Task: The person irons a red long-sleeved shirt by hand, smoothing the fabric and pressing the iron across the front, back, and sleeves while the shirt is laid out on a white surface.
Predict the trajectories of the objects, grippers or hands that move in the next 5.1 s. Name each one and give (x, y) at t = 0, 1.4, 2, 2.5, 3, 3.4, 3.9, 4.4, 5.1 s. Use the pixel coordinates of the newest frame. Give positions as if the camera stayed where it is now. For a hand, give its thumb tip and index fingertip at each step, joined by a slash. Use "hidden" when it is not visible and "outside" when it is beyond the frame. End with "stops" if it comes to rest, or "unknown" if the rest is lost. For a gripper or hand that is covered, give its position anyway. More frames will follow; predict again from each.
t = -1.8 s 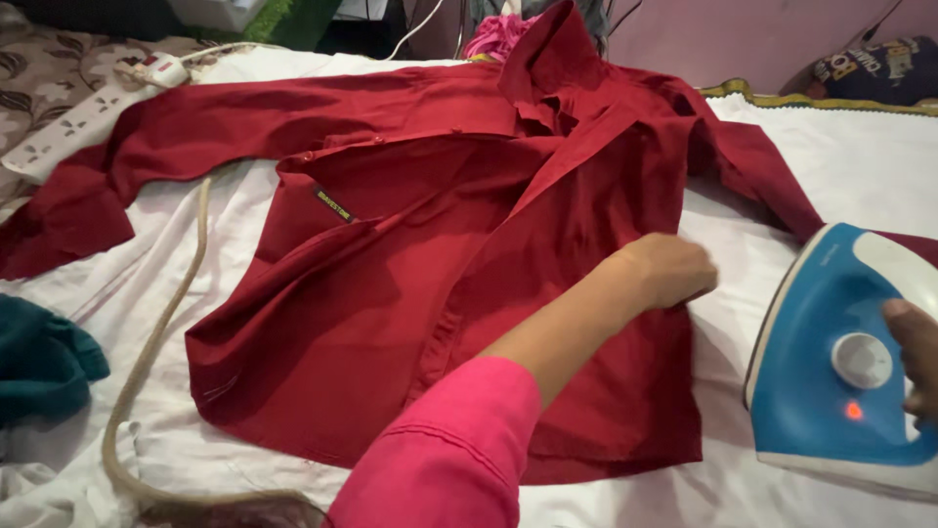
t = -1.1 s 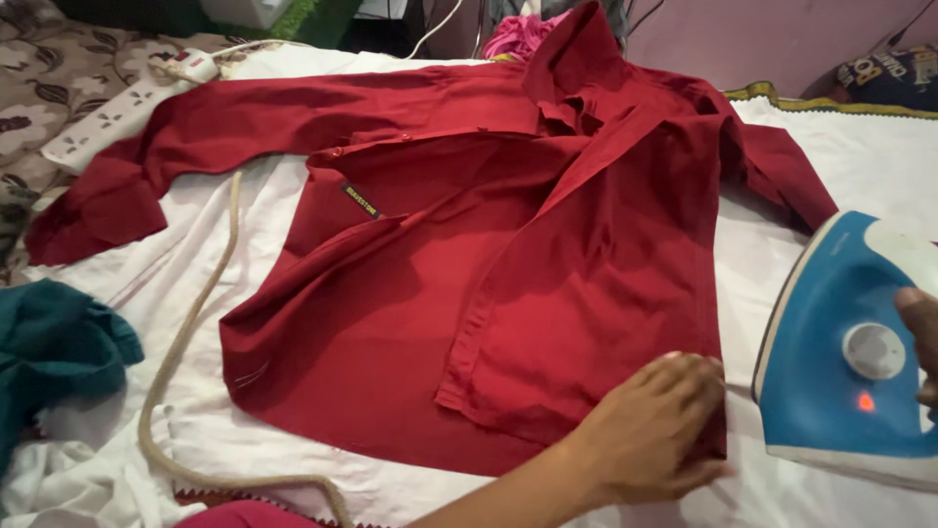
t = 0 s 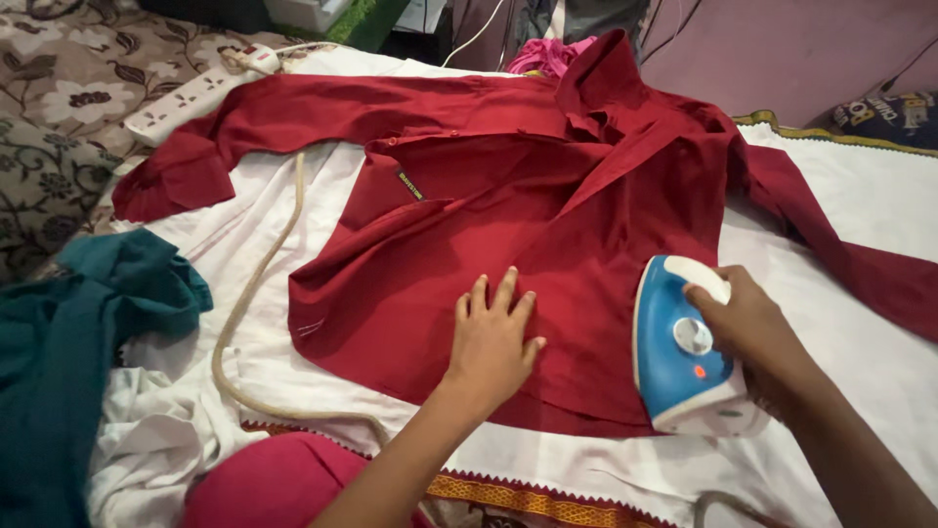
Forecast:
blue and white steam iron: (692, 346) (583, 346) (548, 365) (535, 357) (572, 347) (634, 380) (748, 379) (669, 394) (567, 301)
left hand: (546, 342)/(529, 289) (494, 348)/(499, 257) (469, 341)/(482, 264) (471, 274)/(464, 231) (511, 303)/(498, 275) (506, 336)/(503, 295) (506, 334)/(503, 300) (489, 332)/(493, 298) (469, 296)/(464, 271)
right hand: (691, 290)/(704, 286) (570, 292)/(580, 278) (540, 309)/(560, 292) (529, 307)/(542, 290) (559, 283)/(585, 278) (636, 325)/(655, 307) (743, 321)/(768, 309) (640, 361)/(641, 329) (539, 255)/(569, 247)

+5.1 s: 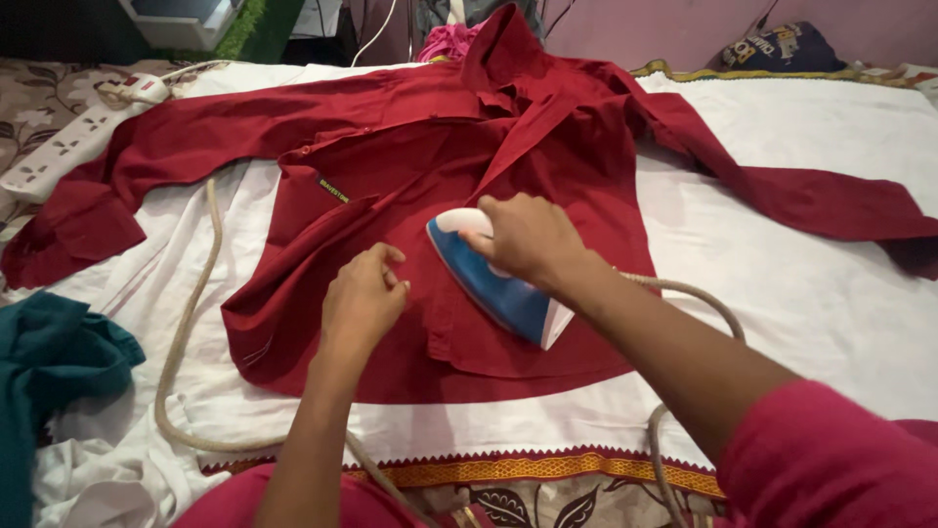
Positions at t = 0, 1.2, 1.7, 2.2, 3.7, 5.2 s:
blue and white steam iron: (498, 276) (593, 334) (609, 333) (590, 341) (613, 289) (555, 262)
left hand: (404, 289)/(395, 265) (452, 339)/(448, 317) (441, 354)/(440, 323) (439, 348)/(443, 323) (436, 343)/(438, 330) (449, 326)/(459, 311)
right hand: (463, 236)/(491, 223) (587, 344)/(569, 305) (603, 341)/(588, 303) (578, 349)/(564, 309) (591, 270)/(595, 247) (522, 233)/(535, 216)

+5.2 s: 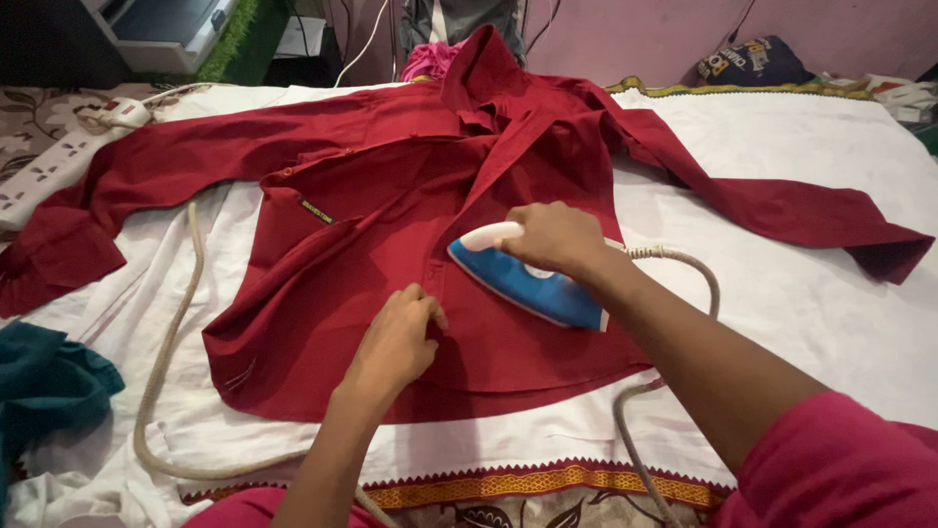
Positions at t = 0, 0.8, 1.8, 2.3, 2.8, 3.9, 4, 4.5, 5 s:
blue and white steam iron: (531, 274) (548, 309) (538, 314) (544, 336) (531, 302) (538, 316) (541, 329) (533, 307) (535, 330)
right hand: (497, 247)/(510, 230) (513, 275)/(528, 260) (501, 275)/(522, 260) (510, 299)/(530, 285) (498, 257)/(525, 243) (505, 268)/(534, 256) (506, 283)/(533, 270) (500, 261)/(530, 251) (500, 287)/(529, 278)

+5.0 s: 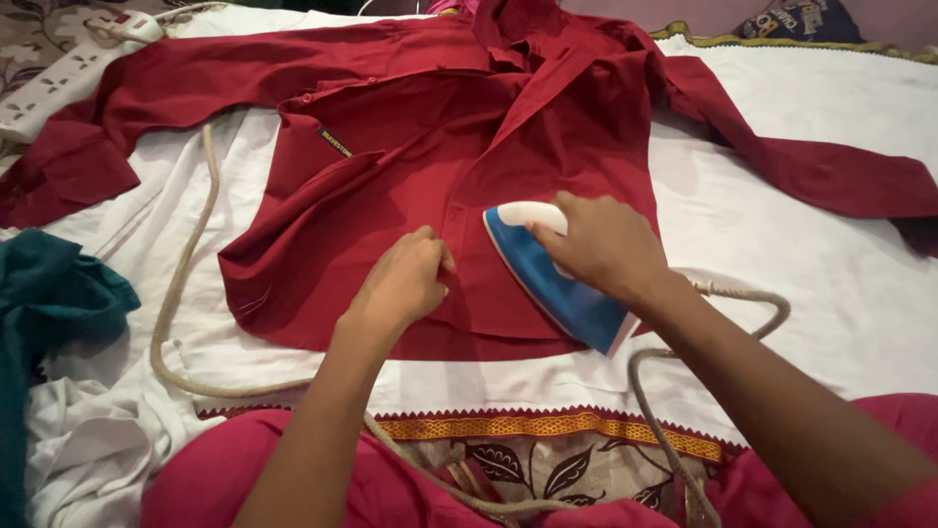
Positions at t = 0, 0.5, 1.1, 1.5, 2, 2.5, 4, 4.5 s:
blue and white steam iron: (561, 273) (554, 249) (554, 286) (535, 243) (524, 277) (506, 245) (561, 273) (553, 247)
left hand: (434, 285)/(443, 270) (433, 286)/(439, 266) (439, 289)/(436, 268) (445, 283)/(437, 269) (429, 286)/(430, 270) (427, 271)/(429, 263) (439, 274)/(435, 264) (449, 287)/(443, 237)
right hand: (531, 226)/(558, 221) (524, 197)/(557, 191) (533, 231)/(557, 220) (517, 181)/(522, 167) (495, 216)/(495, 210) (484, 179)/(491, 171) (542, 210)/(555, 184) (540, 184)/(552, 162)

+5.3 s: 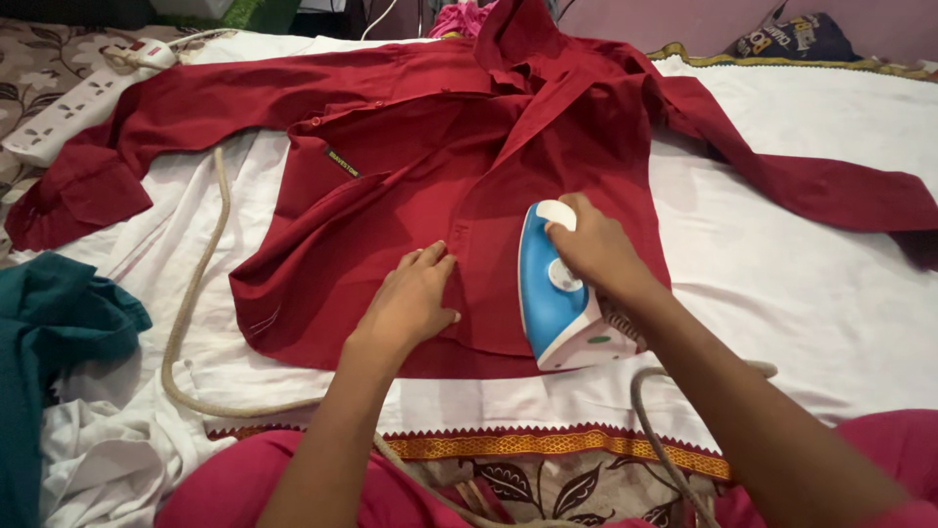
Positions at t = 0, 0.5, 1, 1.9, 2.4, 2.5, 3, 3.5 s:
blue and white steam iron: (569, 287) (568, 259) (577, 287) (585, 285) (582, 255) (581, 251) (604, 285) (603, 251)
right hand: (553, 226)/(562, 203) (553, 197)/(565, 178) (562, 225)/(574, 203) (571, 224)/(583, 202) (572, 197)/(582, 181) (571, 191)/(583, 175) (593, 228)/(603, 207) (597, 193)/(606, 176)

